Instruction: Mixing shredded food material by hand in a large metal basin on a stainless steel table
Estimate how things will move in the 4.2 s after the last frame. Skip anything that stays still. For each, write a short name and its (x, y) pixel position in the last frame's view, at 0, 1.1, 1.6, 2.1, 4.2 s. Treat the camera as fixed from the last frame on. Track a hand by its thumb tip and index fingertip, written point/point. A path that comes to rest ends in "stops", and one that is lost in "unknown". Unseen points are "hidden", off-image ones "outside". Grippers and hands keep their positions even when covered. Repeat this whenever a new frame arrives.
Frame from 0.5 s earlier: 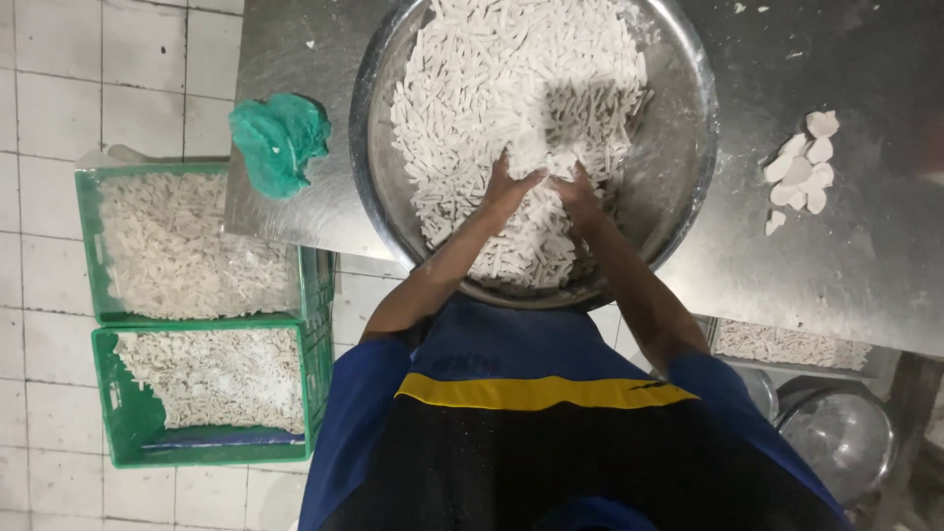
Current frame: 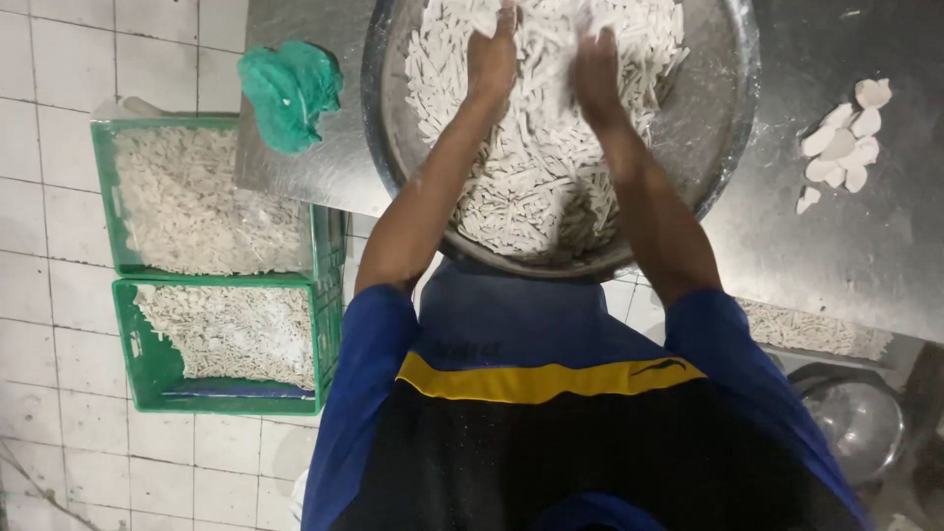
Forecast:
left hand: (507, 7)/(503, 39) (522, 78)/(488, 81) (451, 29)/(443, 5) (548, 149)/(498, 125) (510, 127)/(475, 134)
right hand: (592, 43)/(586, 34) (571, 105)/(576, 75) (652, 31)/(650, 29) (564, 162)/(573, 160) (635, 135)/(623, 128)

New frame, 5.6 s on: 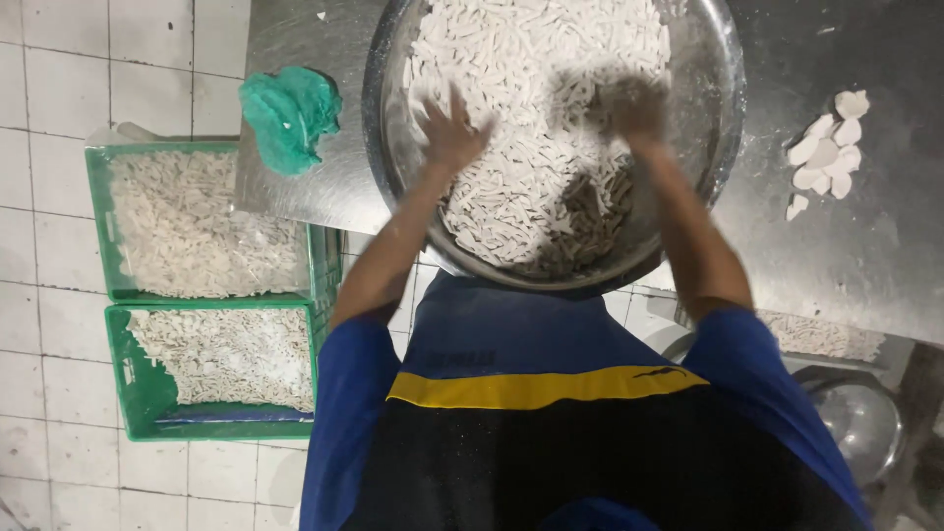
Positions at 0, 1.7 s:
left hand: (499, 114)/(451, 80) (513, 45)/(506, 84)
right hand: (621, 88)/(617, 81) (557, 81)/(559, 68)

